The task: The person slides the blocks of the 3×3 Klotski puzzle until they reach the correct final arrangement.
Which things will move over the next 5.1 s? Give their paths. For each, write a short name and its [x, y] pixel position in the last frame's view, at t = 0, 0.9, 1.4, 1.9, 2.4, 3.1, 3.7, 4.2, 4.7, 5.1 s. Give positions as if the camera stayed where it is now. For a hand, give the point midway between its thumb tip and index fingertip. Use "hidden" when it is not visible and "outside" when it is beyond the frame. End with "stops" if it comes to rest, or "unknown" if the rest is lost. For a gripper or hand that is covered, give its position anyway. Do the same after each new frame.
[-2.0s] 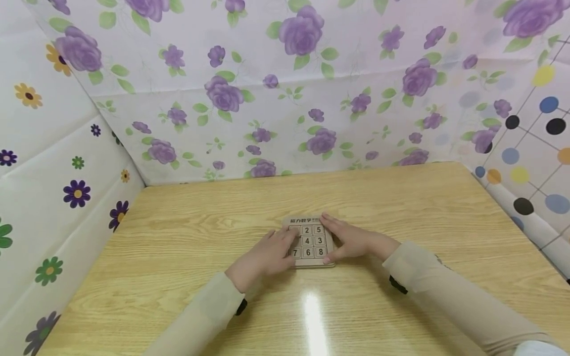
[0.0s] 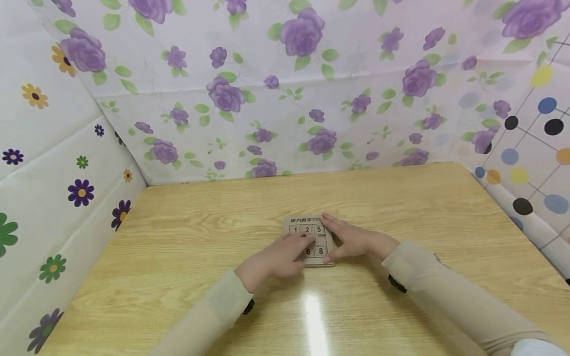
number 4 tile: hidden hidden hidden hidden hidden hidden hidden hidden [295, 241] [307, 240]
left hand: [306, 247] [311, 242] [310, 252] [305, 239] [305, 240] [312, 241] [301, 245] [313, 249] [290, 248] [301, 249]

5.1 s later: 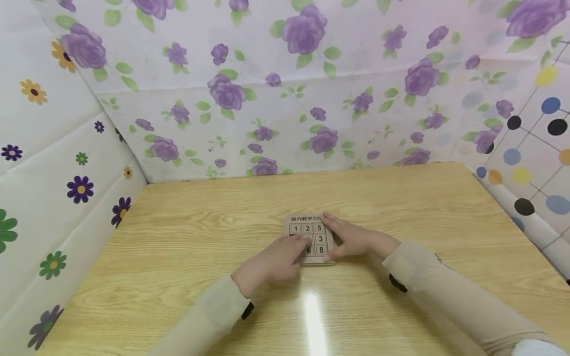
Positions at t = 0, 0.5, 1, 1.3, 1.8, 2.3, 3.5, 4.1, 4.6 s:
number 2 tile: [307, 227] [307, 227] [307, 227] [306, 228] [295, 229] hidden [295, 229] stops
number 4 tile: [307, 239] [308, 239] [308, 239] [308, 239] [308, 239] hidden hidden [308, 239] [319, 238]
number 5 tile: [320, 227] [320, 227] [320, 227] [320, 227] [320, 227] [316, 229] [307, 228] stops
left hand: [302, 248] [291, 240] [293, 245] [303, 239] [293, 239] [311, 238] [310, 244] [304, 240] [311, 247]

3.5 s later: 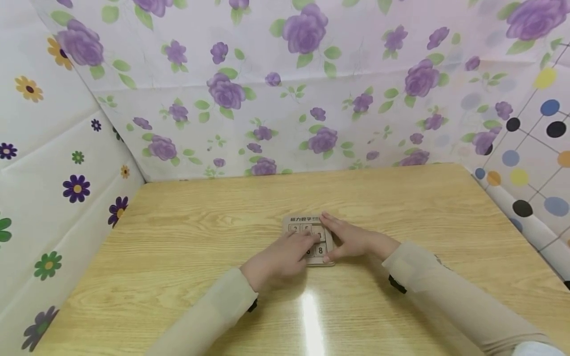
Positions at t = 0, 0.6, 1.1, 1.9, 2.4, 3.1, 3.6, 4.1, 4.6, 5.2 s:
number 2 tile: [295, 229] [295, 229] [295, 229] [295, 229] hidden hidden hidden [295, 228] [302, 229] [307, 229]
number 3 tile: [319, 235] [318, 228] [318, 228] [318, 228] [317, 229] [306, 229] [316, 229] stops
number 4 tile: hidden [308, 240] [318, 239] stops
left hand: [310, 244] [304, 241] [310, 248] [301, 248] [312, 238] [299, 238] [308, 237] [296, 232] [298, 236] [292, 244]

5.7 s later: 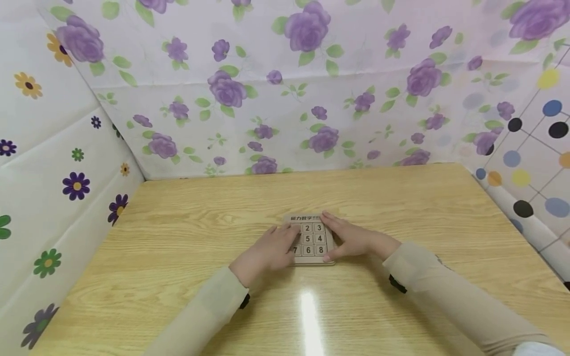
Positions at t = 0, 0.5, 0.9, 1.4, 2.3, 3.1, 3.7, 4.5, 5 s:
number 4 tile: [320, 238] [320, 238] [320, 238] [320, 238] [307, 238] stops
number 5 tile: [307, 238] [307, 238] [304, 239] [296, 239] hidden hidden [295, 239] stops
number 6 tile: [308, 250] [308, 250] [308, 250] [308, 250] [308, 250] [308, 250] [308, 250] [321, 249] [321, 249]
number 8 tile: [321, 249] [321, 249] [321, 249] [321, 249] [321, 249] [320, 240] stops
left hand: [294, 236] [293, 247] [301, 245] [300, 244] [300, 247] [310, 247] [302, 257] [301, 257] [299, 261]

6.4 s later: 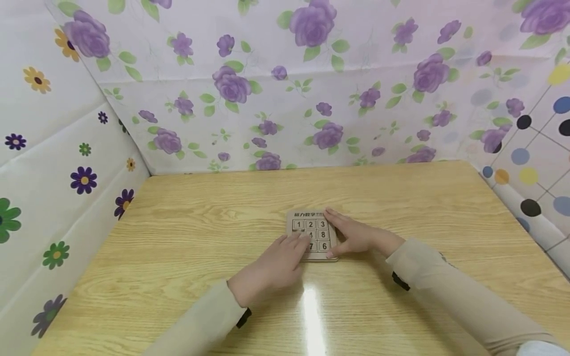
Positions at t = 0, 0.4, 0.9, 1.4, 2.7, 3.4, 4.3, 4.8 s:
number 4 tile: [310, 235] [307, 234] [299, 235] hidden hidden [299, 235] stops
number 6 tile: [324, 246] [324, 246] [324, 246] [324, 246] [324, 246] [324, 242] [323, 235] [323, 235]
number 7 tile: [311, 246] [311, 246] [311, 246] [311, 246] [311, 246] hidden [311, 246] [323, 247]
number 8 tile: [323, 234] [323, 234] [323, 234] [323, 234] [311, 235] stops
left hand: [303, 248] [306, 243] [301, 240] [303, 247] [305, 244] [315, 249] [303, 252] [316, 254]

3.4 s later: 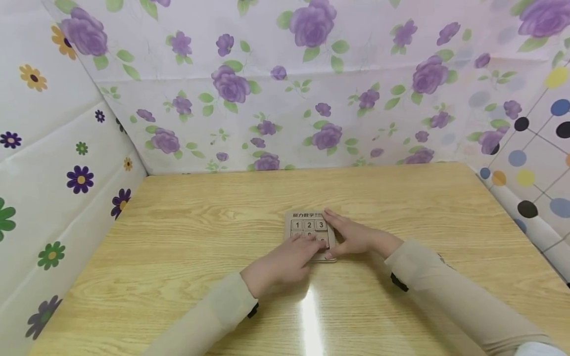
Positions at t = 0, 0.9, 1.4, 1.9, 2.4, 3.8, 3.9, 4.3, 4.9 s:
number 5 tile: hidden hidden hidden [298, 248] [305, 246] stops
number 7 tile: hidden [310, 247] [322, 247] stops
number 8 tile: [310, 235] [310, 235] [310, 235] [310, 235] [310, 235] [309, 235] [307, 236] [300, 236] [297, 236]
left hand: [314, 250] [301, 253] [315, 254] [298, 254] [305, 259] [309, 249] [312, 248] [305, 246] [306, 261]

